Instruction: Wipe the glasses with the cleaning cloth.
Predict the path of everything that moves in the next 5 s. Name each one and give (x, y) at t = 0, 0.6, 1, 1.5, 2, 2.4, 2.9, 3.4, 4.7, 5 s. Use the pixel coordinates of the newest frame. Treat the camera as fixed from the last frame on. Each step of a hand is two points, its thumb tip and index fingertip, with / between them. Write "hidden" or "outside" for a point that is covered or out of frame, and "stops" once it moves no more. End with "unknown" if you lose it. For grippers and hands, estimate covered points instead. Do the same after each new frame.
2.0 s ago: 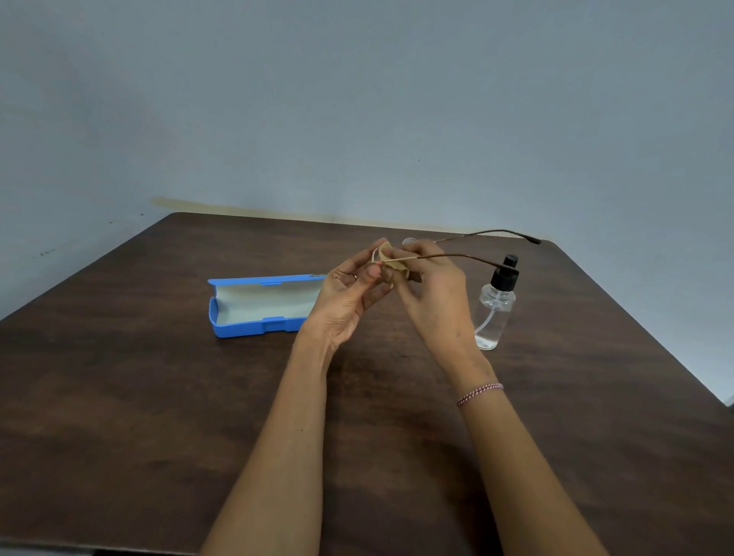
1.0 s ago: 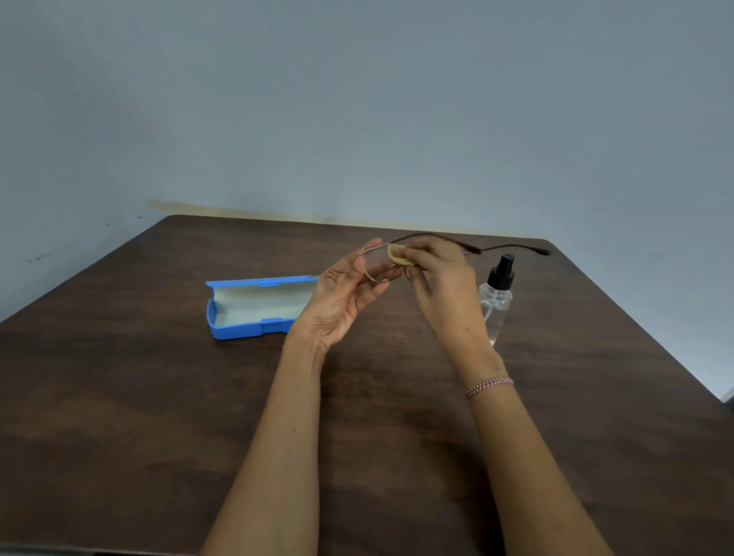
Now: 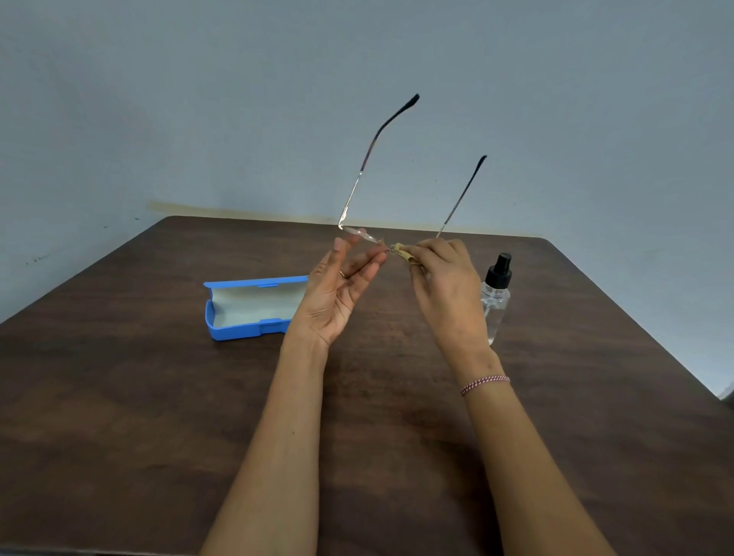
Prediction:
round wire-frame glasses: (388, 245) (366, 254) (361, 257) (365, 262) (361, 264) stops
yellow cleaning cloth: (406, 253) (387, 256) (384, 259) (383, 257) (385, 265) (375, 262) (380, 263) (376, 259) (378, 265) (389, 272)
left hand: (343, 241)/(364, 235) (369, 248)/(394, 242) (369, 252)/(383, 241) (376, 257)/(389, 243) (379, 258)/(387, 241) stops
right hand: (416, 263)/(409, 247) (398, 265)/(388, 248) (377, 273)/(379, 254) (390, 264)/(382, 248) (389, 269)/(379, 252) (382, 270)/(372, 255) (384, 269)/(377, 253) (390, 271)/(377, 251) (388, 271)/(375, 254) (386, 279)/(379, 259)

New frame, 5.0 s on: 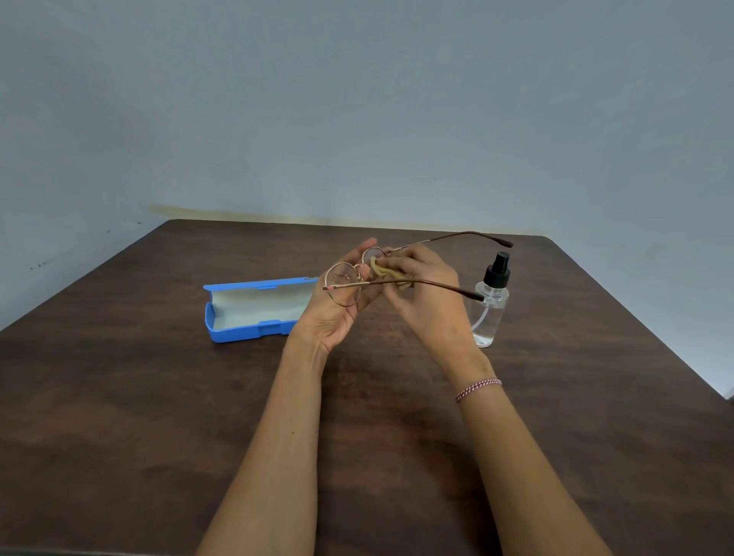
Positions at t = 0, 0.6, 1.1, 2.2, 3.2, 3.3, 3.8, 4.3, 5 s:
round wire-frame glasses: (359, 269) (351, 263) (351, 263) (369, 254) (385, 239) (380, 235) (374, 227) (375, 233) (360, 227)
yellow cleaning cloth: (387, 273) (384, 274) (385, 277) (390, 267) (422, 233) (417, 234) (424, 234) (422, 230) (391, 236)
left hand: (377, 263)/(380, 242) (371, 254)/(369, 238) (369, 257)/(372, 237) (375, 252)/(382, 257) (396, 255)/(393, 245) (391, 250)/(390, 238) (388, 238)/(392, 219) (402, 257)/(405, 222) (384, 250)/(388, 215)
right hand: (384, 279)/(377, 260) (378, 279)/(371, 262) (377, 278)/(371, 266) (394, 277)/(388, 262) (430, 244)/(413, 219) (427, 247)/(409, 217) (410, 235)/(412, 212) (413, 236)/(420, 221) (376, 249)/(382, 233)

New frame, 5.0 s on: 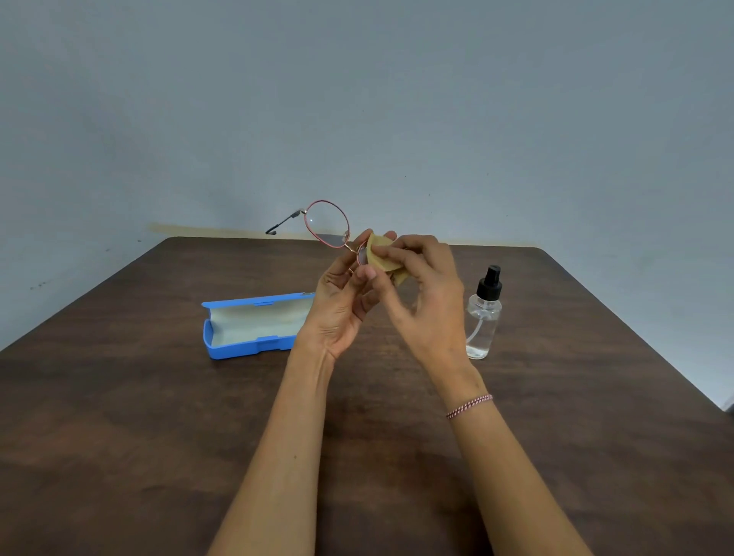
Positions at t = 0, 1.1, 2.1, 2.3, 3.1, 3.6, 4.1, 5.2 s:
round wire-frame glasses: (353, 245) (365, 259) (357, 254) (351, 252) (354, 255) (352, 258) (351, 265) (348, 260)
yellow cleaning cloth: (384, 253) (392, 258) (384, 262) (373, 269) (368, 272) (375, 267) (375, 265) (365, 275)
left hand: (377, 267)/(381, 233) (386, 280)/(385, 242) (384, 279)/(382, 241) (375, 273)/(380, 238) (375, 277)/(380, 245) (377, 280)/(377, 243) (380, 285)/(378, 243) (373, 280)/(380, 249)
right hand: (370, 266)/(375, 250) (388, 262)/(399, 234) (387, 266)/(381, 234) (384, 271)/(372, 251) (380, 273)/(364, 255) (388, 270)/(376, 249) (387, 267)/(377, 246) (383, 274)/(362, 257)

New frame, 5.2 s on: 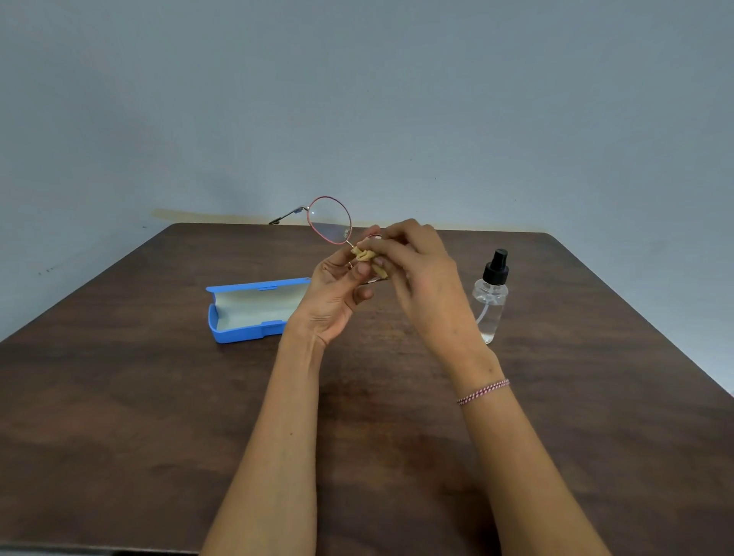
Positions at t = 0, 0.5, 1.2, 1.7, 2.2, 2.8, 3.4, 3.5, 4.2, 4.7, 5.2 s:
yellow cleaning cloth: (369, 258) (382, 252) (381, 252) (387, 252) (382, 264) (390, 247) (386, 251) (384, 246) (380, 251) (371, 249) (396, 243)
left hand: (377, 262)/(384, 231) (381, 264)/(388, 234) (380, 262)/(384, 229) (378, 279)/(369, 232) (375, 267)/(367, 225) (384, 263)/(382, 223) (380, 263)/(376, 224) (385, 266)/(381, 226) (385, 264)/(383, 228) (377, 262)/(379, 225) (382, 259)/(378, 224)
right hand: (388, 257)/(366, 240) (398, 251)/(382, 231) (396, 251)/(381, 230) (399, 249)/(387, 231) (390, 258)/(376, 244) (409, 251)/(394, 229) (400, 253)/(385, 238) (399, 248)/(386, 229) (389, 248)/(380, 232) (382, 254)/(372, 235) (403, 240)/(397, 224)

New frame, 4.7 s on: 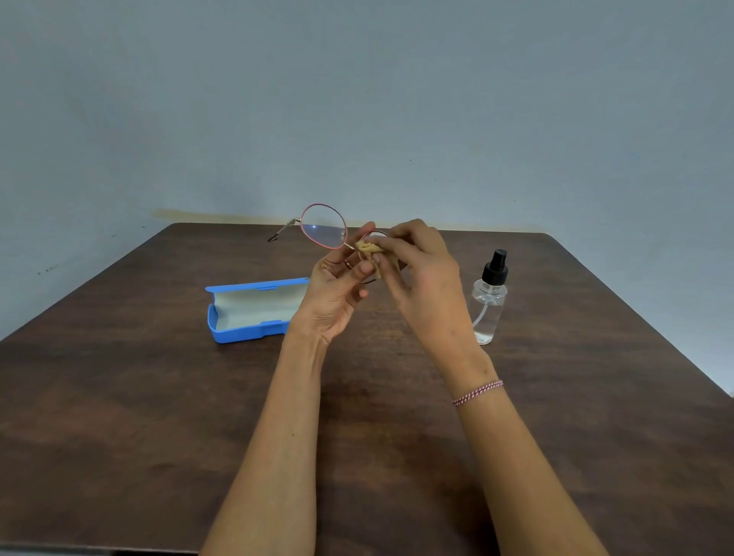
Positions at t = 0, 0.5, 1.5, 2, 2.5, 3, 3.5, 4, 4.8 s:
round wire-frame glasses: (351, 243) (352, 244) (352, 242) (364, 241) (367, 249) (387, 257) stops
yellow cleaning cloth: (370, 249) (396, 243) (413, 249) (425, 247) (425, 250) (372, 249) (359, 258) (358, 258) (377, 245)
left hand: (377, 262)/(378, 225) (382, 258)/(377, 224) (380, 256)/(375, 220) (345, 246)/(347, 211) (342, 254)/(339, 211) (379, 268)/(380, 223) (376, 265)/(377, 226) (374, 272)/(375, 228) (380, 274)/(382, 228)
right hand: (382, 253)/(371, 235) (402, 240)/(397, 224) (394, 258)/(404, 239) (405, 254)/(412, 238) (406, 256)/(411, 238) (373, 256)/(366, 223) (377, 260)/(357, 238) (374, 259)/(363, 238) (388, 249)/(383, 226)

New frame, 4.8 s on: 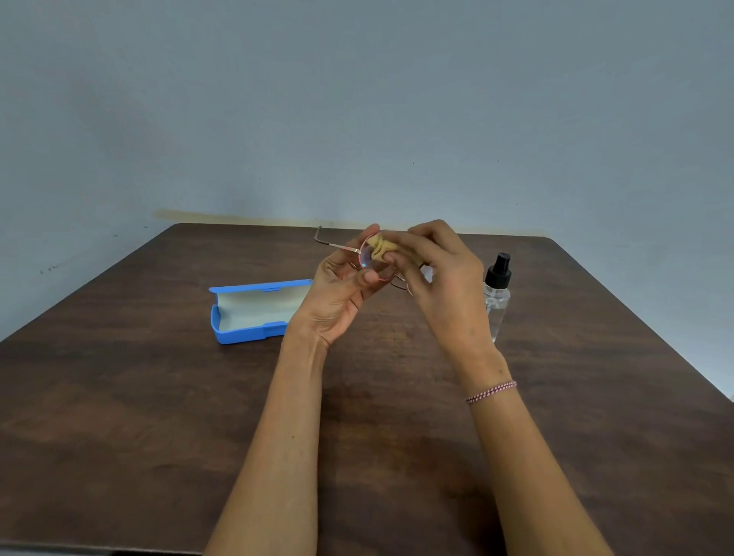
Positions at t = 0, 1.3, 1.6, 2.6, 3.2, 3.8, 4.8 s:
left hand: (385, 276)/(386, 231) (368, 253)/(367, 215) (379, 262)/(377, 219) (374, 265)/(373, 224) (364, 259)/(361, 220) (371, 265)/(373, 226) (377, 265)/(376, 224)
right hand: (392, 251)/(387, 229) (383, 262)/(378, 238) (390, 253)/(387, 229) (386, 260)/(377, 238) (388, 261)/(381, 243) (388, 260)/(379, 242) (390, 252)/(389, 237)

